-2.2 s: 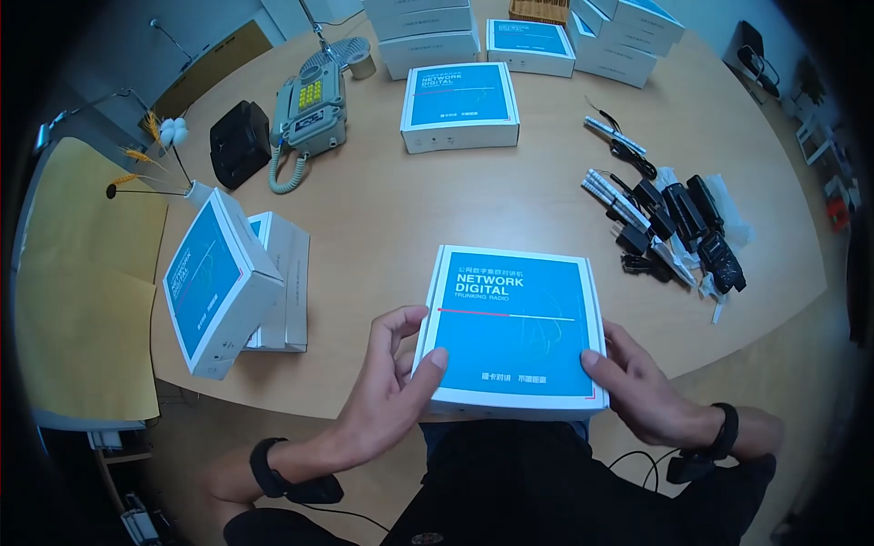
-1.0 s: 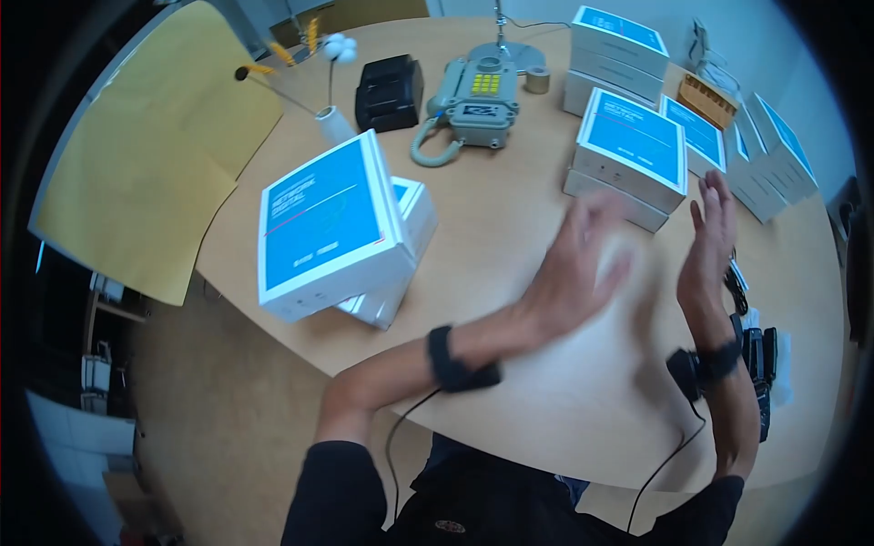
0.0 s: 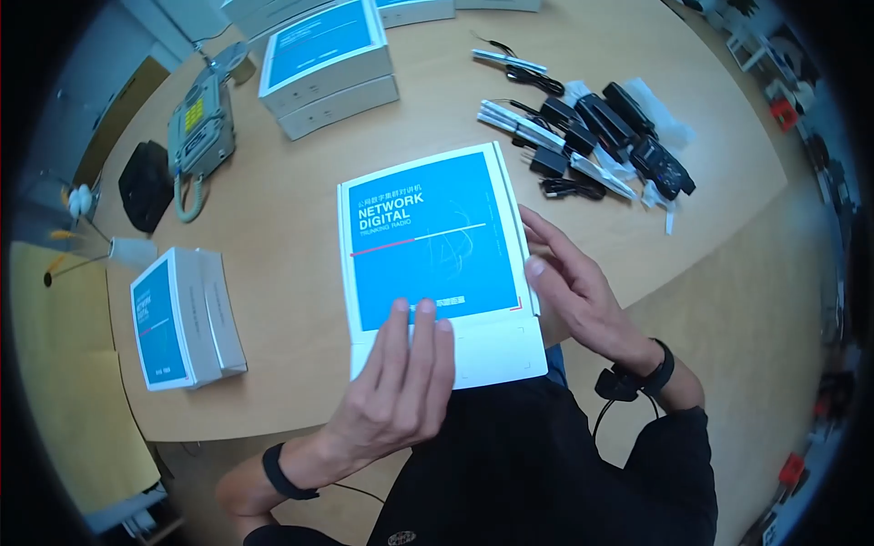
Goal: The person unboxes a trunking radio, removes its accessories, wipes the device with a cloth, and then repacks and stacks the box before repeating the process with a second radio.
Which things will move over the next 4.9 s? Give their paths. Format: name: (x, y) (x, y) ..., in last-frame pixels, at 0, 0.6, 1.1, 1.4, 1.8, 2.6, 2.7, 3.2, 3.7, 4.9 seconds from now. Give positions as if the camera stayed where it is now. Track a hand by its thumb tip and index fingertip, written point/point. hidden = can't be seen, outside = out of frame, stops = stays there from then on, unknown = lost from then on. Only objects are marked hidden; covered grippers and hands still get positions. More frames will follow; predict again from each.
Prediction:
blue and white radio box: (434, 253) (449, 266) (445, 252) stops
black wrist strap: hidden hidden hidden hidden hidden (584, 198) (594, 204) (512, 211) (384, 176) (488, 214)
antenna in white wrapper: (602, 176) (602, 176) (602, 176) (602, 176) (602, 176) (622, 224) (640, 221) (624, 249) (614, 133) (544, 134)
coiled black USB cable: (572, 190) (572, 190) (572, 190) (572, 190) (572, 190) (580, 208) (570, 208) stops
left hand: (430, 354)/(441, 322) (334, 55)/outside (454, 348)/(479, 288) (480, 344)/(499, 288) unknown
right hand: (534, 263)/(527, 210) (508, 349)/(493, 334) (496, 345)/(505, 300) (496, 348)/(505, 305) (595, 204)/(607, 160) (608, 229)/(623, 211) (622, 222)/(633, 208) (622, 226)/(584, 221) (589, 138)/(577, 132) (561, 152)/(545, 132)

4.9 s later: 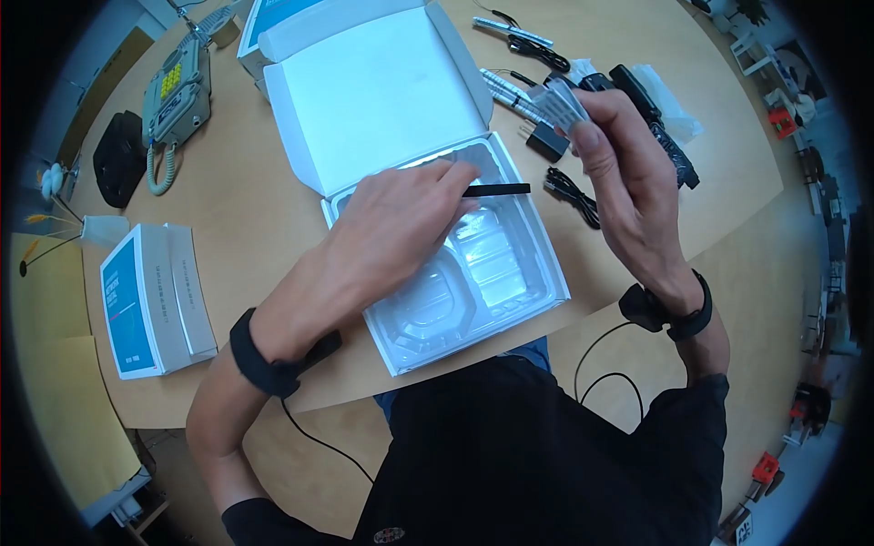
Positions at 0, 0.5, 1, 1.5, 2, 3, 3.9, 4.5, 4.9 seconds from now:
blue and white radio box: (437, 235) (437, 235) (437, 235) (437, 235) (437, 235) (437, 235) (437, 235) (437, 235) (418, 218)
black wrist strap: (485, 190) (462, 195) (422, 212) (385, 230) (385, 230) (385, 230) (395, 211) (380, 209) (380, 209)
antenna in white wrapper: (557, 106) (530, 166) (408, 203) (427, 189) stops
black power adapter: (548, 142) (548, 142) (548, 142) (541, 135) (574, 126) (418, 296) stops
coiled black USB cable: (572, 195) (572, 195) (572, 195) (572, 195) (572, 195) (557, 183) (565, 188) (577, 189) (574, 188)
left hand: (464, 210)/(466, 182) (419, 212)/(419, 190) (396, 253)/(399, 222) (370, 262)/(376, 222) (355, 247)/(365, 215) (387, 283)/(357, 249) (365, 224)/(375, 212) (362, 234)/(351, 190) (314, 201)/(295, 171)
right hand: (580, 127)/(562, 103) (551, 177)/(540, 148) (452, 192)/(440, 181) (549, 169)/(547, 145) (560, 160)/(573, 111) (556, 182)/(559, 156) (588, 214)/(585, 184) (597, 210)/(601, 187) (591, 210)/(597, 189)

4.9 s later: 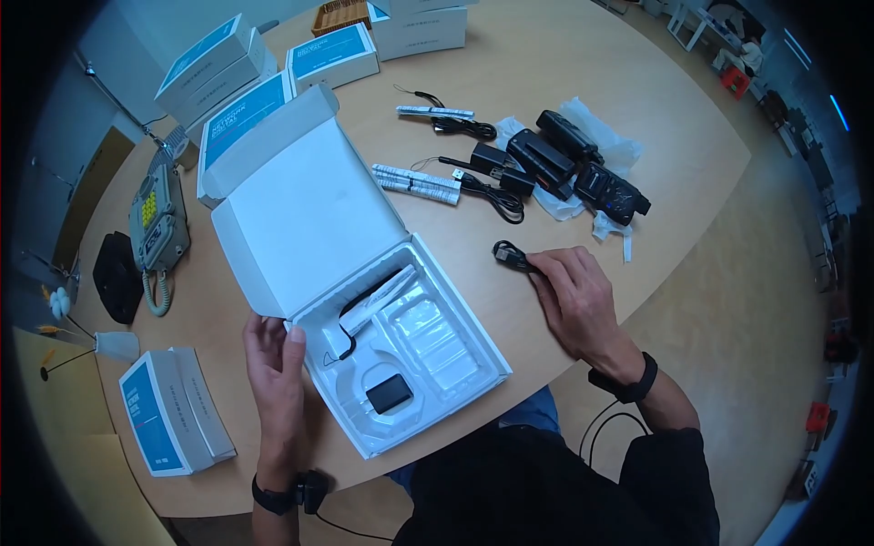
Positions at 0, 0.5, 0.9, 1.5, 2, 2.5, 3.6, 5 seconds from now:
blue and white radio box: (382, 319) (384, 317) (385, 329) (390, 333) (370, 353) stops
antenna in white wrapper: (417, 188) (417, 188) (430, 198) (362, 318) (361, 313) (361, 313) hidden hidden
coiled black USB cable: (518, 259) (515, 278) (518, 278) (518, 278) (518, 278) (455, 237) (370, 297) (356, 315)
black handheld radio: (610, 194) (610, 194) (610, 194) (610, 194) (610, 194) (610, 194) (610, 194) (653, 223)
thin white plastic sleeve: (612, 229) (612, 229) (612, 229) (612, 229) (612, 229) (612, 229) (612, 229) (620, 284)
left hand: (285, 329)/(267, 301) (293, 324)/(298, 304) (293, 321)/(300, 304) (297, 320)/(302, 303) (269, 349)/(257, 330) (314, 374)/(303, 354) (347, 335)/(352, 308) (507, 475)/(471, 437)
right hand: (536, 277)/(535, 258) (522, 283)/(527, 264) (451, 186)/(453, 167) (396, 304)/(388, 292) (415, 269)/(404, 259) (462, 265)/(444, 242) (442, 297)/(424, 266) (663, 228)/(628, 210)

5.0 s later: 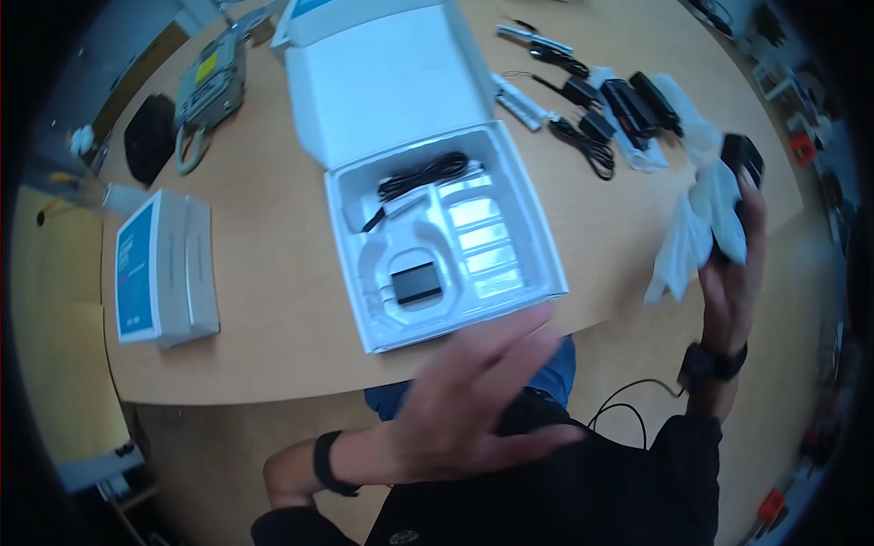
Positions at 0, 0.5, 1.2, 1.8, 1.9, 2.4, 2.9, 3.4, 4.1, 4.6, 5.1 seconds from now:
black handheld radio: (737, 177) (699, 354) (716, 332) (616, 383) (628, 342) (712, 291) (669, 293) (652, 322) (674, 297) (665, 310) (663, 307)
thin white plastic sleeve: (698, 229) (558, 380) (559, 290) (609, 259) (610, 229) (609, 221) (609, 214) (615, 210) (601, 245) (609, 237) (616, 222)
left hand: (555, 405)/(551, 322) (514, 403)/(526, 387) (521, 308)/(517, 303) (614, 195)/(597, 195) (627, 180)/(613, 175) (669, 219)/(689, 216) (601, 251)/(611, 220) (596, 247)/(636, 220) (619, 300)/(613, 247) (600, 298)/(637, 268) (582, 286)/(596, 253)
right hand: (745, 185)/(715, 163) (705, 384)/(686, 322) (722, 357)/(688, 253) (598, 369)/(629, 323) (603, 337)/(634, 290) (678, 323)/(691, 237) (656, 302)/(642, 240) (629, 348)/(647, 276) (674, 310)/(642, 252) (651, 340)/(629, 263) (656, 340)/(629, 259)

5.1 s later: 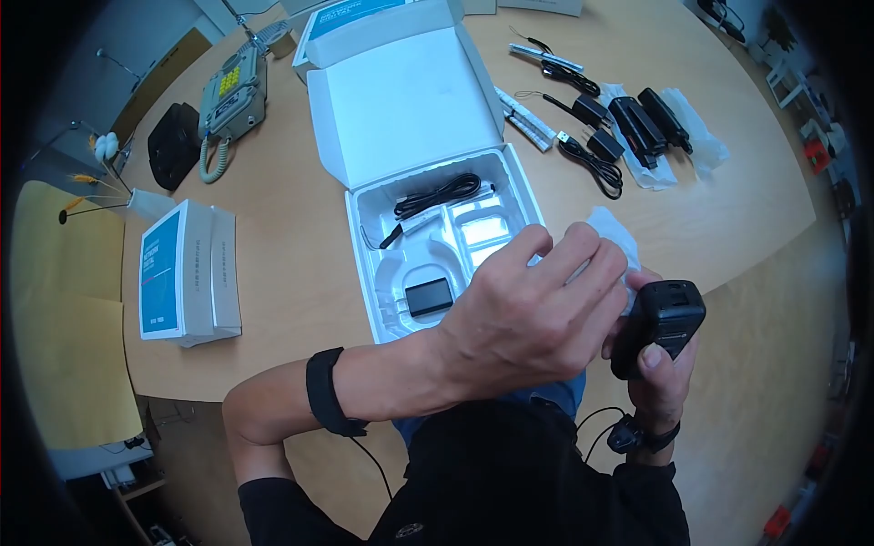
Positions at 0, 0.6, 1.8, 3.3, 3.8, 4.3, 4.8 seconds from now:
black handheld radio: (658, 325) (651, 330) (631, 336) (624, 333) (610, 325) (603, 340) (606, 255)
thin white plastic sleeve: (613, 243) (596, 249) (592, 280) (587, 248) (577, 284) (523, 324) (552, 244)
left hand: (578, 304)/(591, 274) (571, 246)/(566, 234) (597, 260)/(586, 258) (569, 339)/(601, 328) (572, 377)/(595, 362) (599, 433)/(626, 417) (552, 282)/(580, 210)
right hand: (647, 356)/(628, 277) (618, 361)/(622, 294) (594, 364)/(620, 291) (600, 356)/(619, 280) (578, 340)/(621, 261) (574, 367)/(605, 285) (608, 242)/(581, 192)

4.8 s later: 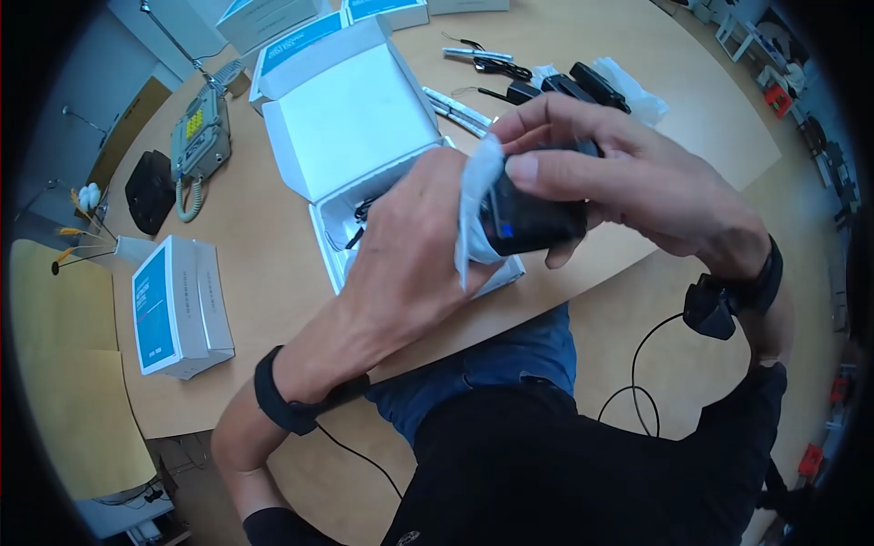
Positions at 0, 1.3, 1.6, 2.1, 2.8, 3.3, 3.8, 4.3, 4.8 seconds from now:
black handheld radio: (530, 205) (343, 165) (336, 144) (343, 137) (320, 103) (313, 153) (288, 179) (296, 207) (278, 206)
thin white plastic sleeve: (478, 205) (369, 239) (372, 233) (348, 185) (300, 135) (306, 154) (292, 207) (301, 244) (286, 250)
left hand: (493, 244)/(500, 173) (324, 217)/(424, 148) (333, 184)/(387, 94) (402, 172)/(359, 94) (357, 159)/(322, 94) (386, 173)/(258, 73) (334, 215)/(340, 166) (308, 284)/(359, 220) (272, 292)/(363, 205)
right hand: (507, 181)/(496, 156) (413, 180)/(388, 166) (368, 139)/(330, 134) (351, 137)/(350, 111) (325, 168)/(306, 97) (290, 113)/(298, 101) (288, 164)/(279, 91) (347, 232)/(319, 179) (308, 208)/(295, 185)

